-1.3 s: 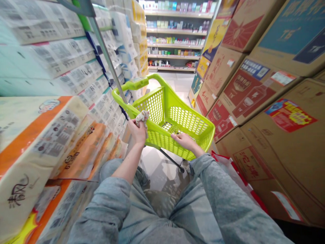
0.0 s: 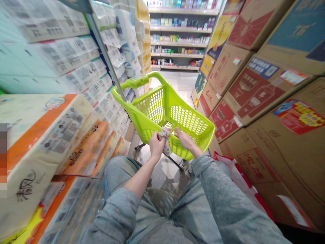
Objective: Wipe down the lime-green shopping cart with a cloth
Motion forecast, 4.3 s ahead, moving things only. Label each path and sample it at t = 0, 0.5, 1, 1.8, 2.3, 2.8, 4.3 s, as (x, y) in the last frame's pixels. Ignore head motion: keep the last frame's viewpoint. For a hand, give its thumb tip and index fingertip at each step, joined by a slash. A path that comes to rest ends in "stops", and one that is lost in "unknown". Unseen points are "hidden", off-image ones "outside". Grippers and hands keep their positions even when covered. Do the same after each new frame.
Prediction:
patterned grey-white cloth: (166, 138) (163, 139) (152, 136) (160, 140) (156, 139) (157, 142) (151, 138)
left hand: (162, 136)/(162, 137) (160, 137)/(159, 134) (149, 136)/(149, 131) (159, 135)/(158, 134) (154, 135)/(155, 134) (156, 140)/(157, 140) (148, 137)/(148, 135)

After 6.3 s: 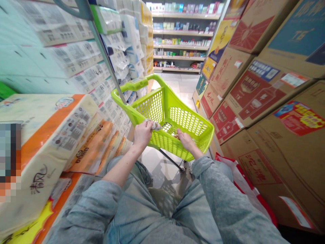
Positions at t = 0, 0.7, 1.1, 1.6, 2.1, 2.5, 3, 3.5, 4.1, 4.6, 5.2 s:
patterned grey-white cloth: (154, 125) (156, 127) (148, 116) (150, 119) (156, 127) (156, 129) (157, 125) hidden hidden (164, 130) (159, 127)
left hand: (152, 129)/(154, 124) (153, 128)/(154, 125) (148, 118)/(143, 113) (151, 123)/(151, 115) (153, 126)/(155, 122) (156, 125)/(156, 127) (154, 127)/(156, 125) (150, 124)/(154, 122) (156, 127)/(157, 125) (162, 134)/(165, 130) (159, 131)/(161, 129)

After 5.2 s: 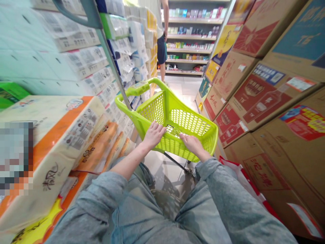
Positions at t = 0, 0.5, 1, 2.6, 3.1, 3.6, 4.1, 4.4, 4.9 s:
patterned grey-white cloth: (164, 129) (160, 127) (158, 129) (149, 136) (148, 137) (150, 139) (151, 142) stops
left hand: (163, 132)/(165, 130) (154, 132)/(161, 124) (153, 130)/(158, 123) (147, 134)/(147, 132) (146, 135)/(147, 134) unknown
right hand: (180, 134)/(182, 141) (176, 133)/(180, 141) (176, 133)/(180, 141) (175, 134)/(179, 142) (175, 134)/(179, 142) (175, 134)/(179, 141) (175, 134)/(179, 142) (175, 135)/(178, 141) (165, 132)/(171, 138)

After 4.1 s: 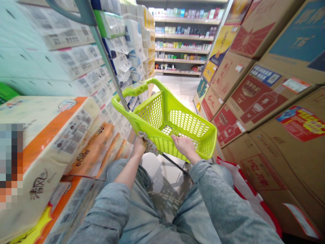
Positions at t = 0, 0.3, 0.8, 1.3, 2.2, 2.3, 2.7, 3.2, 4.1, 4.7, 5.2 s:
patterned grey-white cloth: (149, 143) (150, 144) (151, 144) (152, 144) (149, 146) (147, 148) (147, 148) (149, 146) (144, 136) (148, 136) (142, 132)
right hand: (173, 136)/(177, 144) (173, 136)/(175, 142) (162, 133)/(169, 139) (163, 134)/(169, 140) (164, 136)/(170, 142) (164, 136)/(171, 142) (164, 136)/(170, 142) (163, 136)/(169, 141) (162, 136)/(169, 141) (165, 134)/(168, 141) (163, 134)/(167, 141)

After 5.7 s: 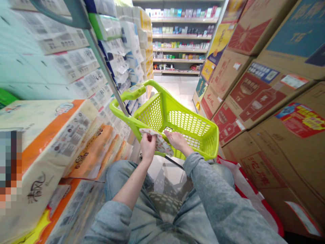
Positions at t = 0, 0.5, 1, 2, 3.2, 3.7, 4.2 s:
patterned grey-white cloth: (158, 141) (153, 127) (151, 129) (153, 130) (131, 111) (135, 113) (135, 113)
left hand: (155, 134)/(154, 137) (155, 129)/(156, 128) (150, 132)/(153, 129) (149, 134)/(151, 130) (127, 115)/(130, 112) (132, 120)/(132, 114) (131, 119)/(132, 114)
right hand: (165, 131)/(168, 141) (167, 130)/(168, 139) (170, 130)/(166, 138) (168, 131)/(169, 138) (169, 130)/(172, 140) (168, 135)/(173, 140) (156, 131)/(163, 136)

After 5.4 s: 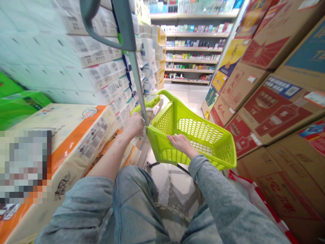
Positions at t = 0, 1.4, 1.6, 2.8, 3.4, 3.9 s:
lime-green shopping cart: (182, 133) (183, 127) (184, 127) (197, 132) (196, 131) (193, 129)
patterned grey-white cloth: (142, 127) (160, 129) (160, 125) hidden (178, 143) (175, 151)
left hand: (142, 120)/(144, 124) (159, 121)/(158, 120) (159, 118)/(157, 118) unknown
right hand: (168, 136)/(172, 143) (182, 129)/(185, 136) (182, 127)/(186, 135) (195, 130)/(197, 138) (194, 131)/(196, 139) (191, 130)/(193, 138)

